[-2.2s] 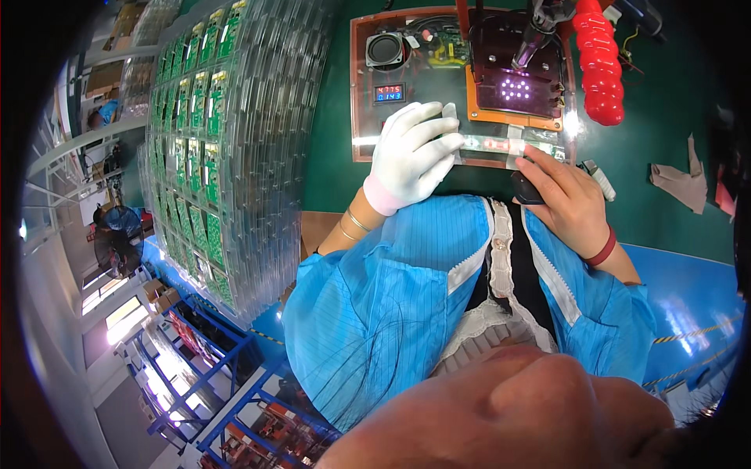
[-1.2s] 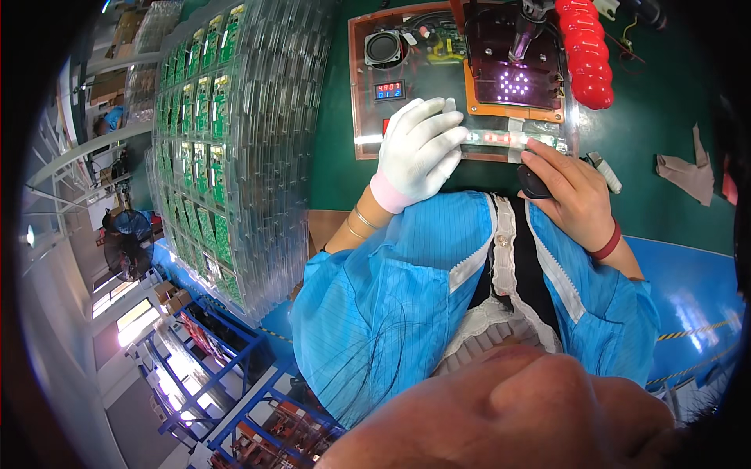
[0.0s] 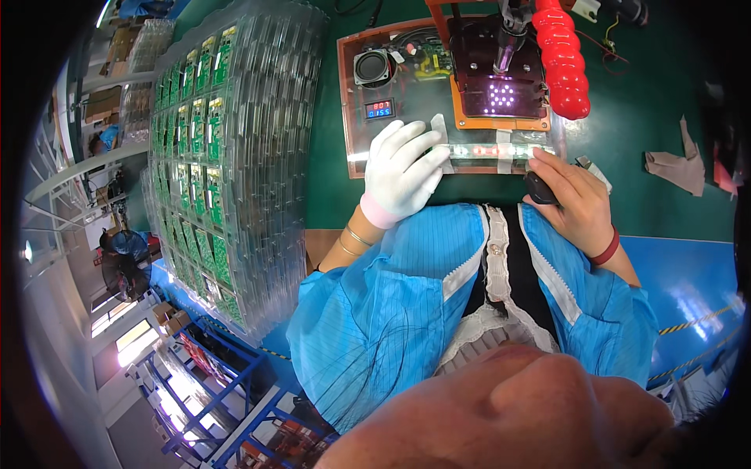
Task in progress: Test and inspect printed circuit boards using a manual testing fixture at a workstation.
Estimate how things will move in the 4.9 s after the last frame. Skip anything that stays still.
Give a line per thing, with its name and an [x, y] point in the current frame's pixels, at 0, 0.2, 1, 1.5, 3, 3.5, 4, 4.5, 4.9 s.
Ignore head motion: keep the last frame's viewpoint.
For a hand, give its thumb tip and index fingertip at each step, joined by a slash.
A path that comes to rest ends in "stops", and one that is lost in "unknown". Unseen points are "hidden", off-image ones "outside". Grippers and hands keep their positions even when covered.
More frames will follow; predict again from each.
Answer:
black handheld device with cable: [540, 189] [526, 190] [511, 193] [511, 192] [511, 191] [511, 192] [510, 192] [524, 183] [543, 185]
right hand: [532, 198]/[531, 161] [533, 206]/[523, 164] [522, 212]/[505, 158] [519, 212]/[503, 159] [520, 209]/[505, 157] [520, 213]/[503, 157] [521, 210]/[505, 157] [520, 200]/[514, 149] [543, 209]/[506, 171]

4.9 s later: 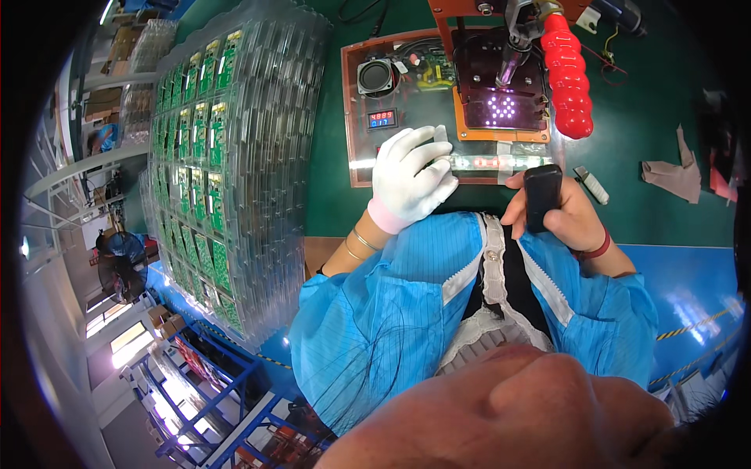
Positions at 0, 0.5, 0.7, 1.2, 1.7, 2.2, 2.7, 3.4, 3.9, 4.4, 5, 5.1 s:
black handheld device with cable: [542, 196] [547, 188] [550, 189] [557, 184] [557, 184] [532, 185] [536, 184] [539, 185] [547, 187] [549, 188] [579, 178] [572, 170]
left hand: [451, 179]/[443, 165] [448, 176]/[444, 164] [447, 176]/[445, 163] [436, 176]/[433, 160] unknown
right hand: [542, 220]/[505, 182] [570, 155]/[519, 185] [569, 154]/[523, 188] [569, 156]/[534, 194] [569, 154]/[536, 195] [542, 167]/[502, 163] [542, 169]/[508, 159] [546, 165]/[507, 163] [556, 170]/[521, 181] [562, 170]/[522, 180] [559, 181]/[567, 149] [552, 176]/[558, 144]

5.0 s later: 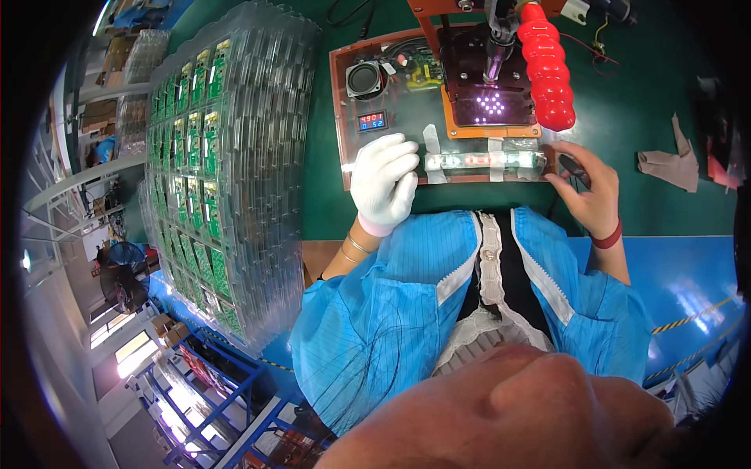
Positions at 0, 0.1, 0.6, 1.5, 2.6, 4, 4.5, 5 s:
black handheld device with cable: [574, 171] [567, 163] [572, 171] [699, 188] hidden hidden hidden hidden
green circuit board with LEDs: hidden hidden hidden hidden hidden hidden [250, 76] [385, 96]
left hand: [415, 172]/[415, 158] [415, 172]/[415, 158] [416, 172]/[416, 158] [361, 152]/[338, 118] [475, 124]/[493, 102] [171, 126]/[173, 121] [223, 85]/[238, 70] [358, 100]/[374, 89]
right hand: [554, 175]/[560, 142] [546, 171]/[550, 138] [548, 177]/[550, 148] [613, 123]/[665, 83] unknown

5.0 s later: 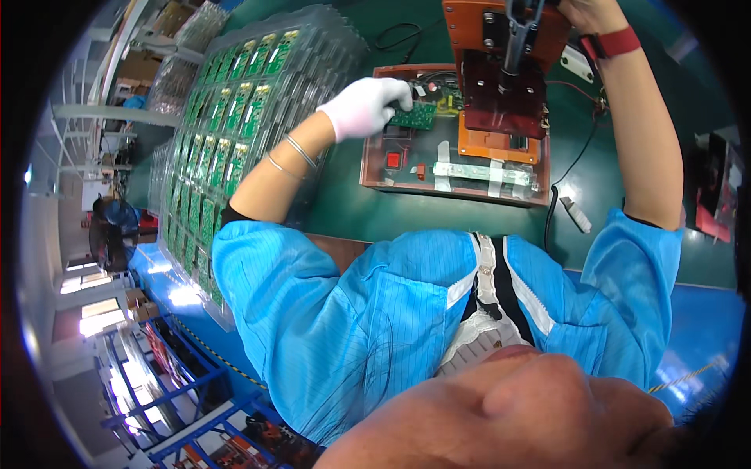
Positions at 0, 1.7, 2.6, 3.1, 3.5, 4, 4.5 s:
black handheld device with cable: hidden hidden [589, 183] [572, 195] [576, 201] [589, 175] [588, 176]
green circuit board with LEDs: [412, 115] [502, 141] stops
left hand: [388, 114]/[404, 107] [423, 155]/[429, 134] [389, 151]/[391, 121] [385, 152]/[385, 129] stops

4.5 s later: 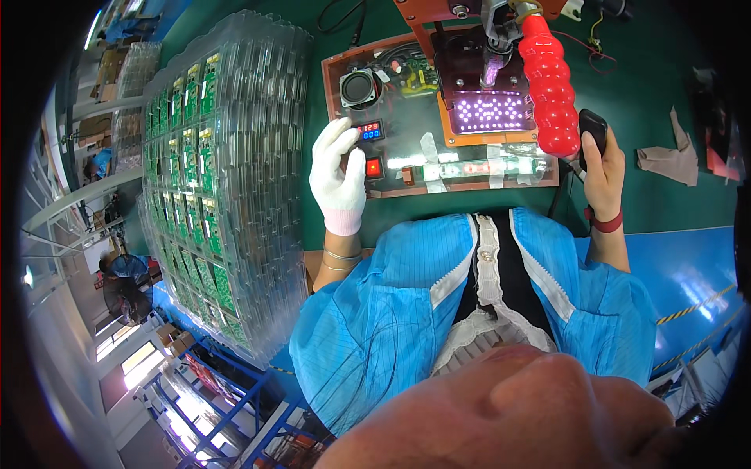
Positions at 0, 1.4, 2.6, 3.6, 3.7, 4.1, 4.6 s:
right hand: [585, 132]/[576, 119] [613, 127]/[599, 103] [591, 138]/[592, 101] [593, 131]/[585, 105] [597, 130]/[590, 101] [583, 136]/[589, 99] [584, 136]/[588, 99]

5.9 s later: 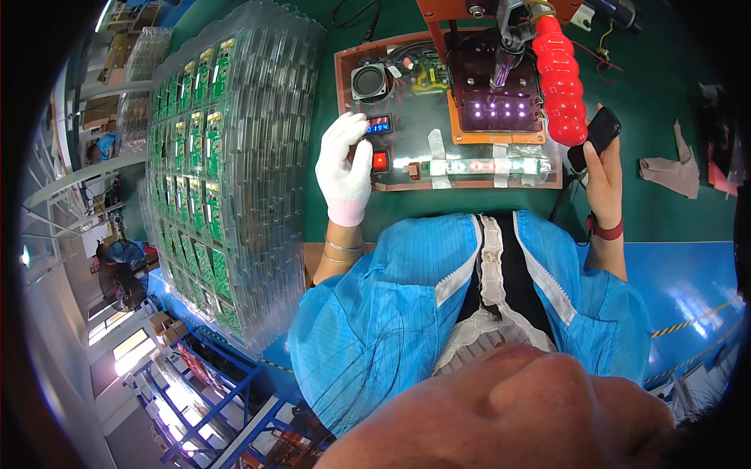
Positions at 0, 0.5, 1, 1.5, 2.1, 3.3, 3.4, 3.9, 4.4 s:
black handheld device with cable: [596, 137] [596, 137] [598, 165] [508, 202] [523, 207] [512, 210] stops
right hand: [589, 141]/[595, 105] [589, 142]/[596, 105] [576, 177]/[575, 132] [521, 210]/[502, 175] [525, 204]/[513, 176] [520, 221]/[512, 174] stops

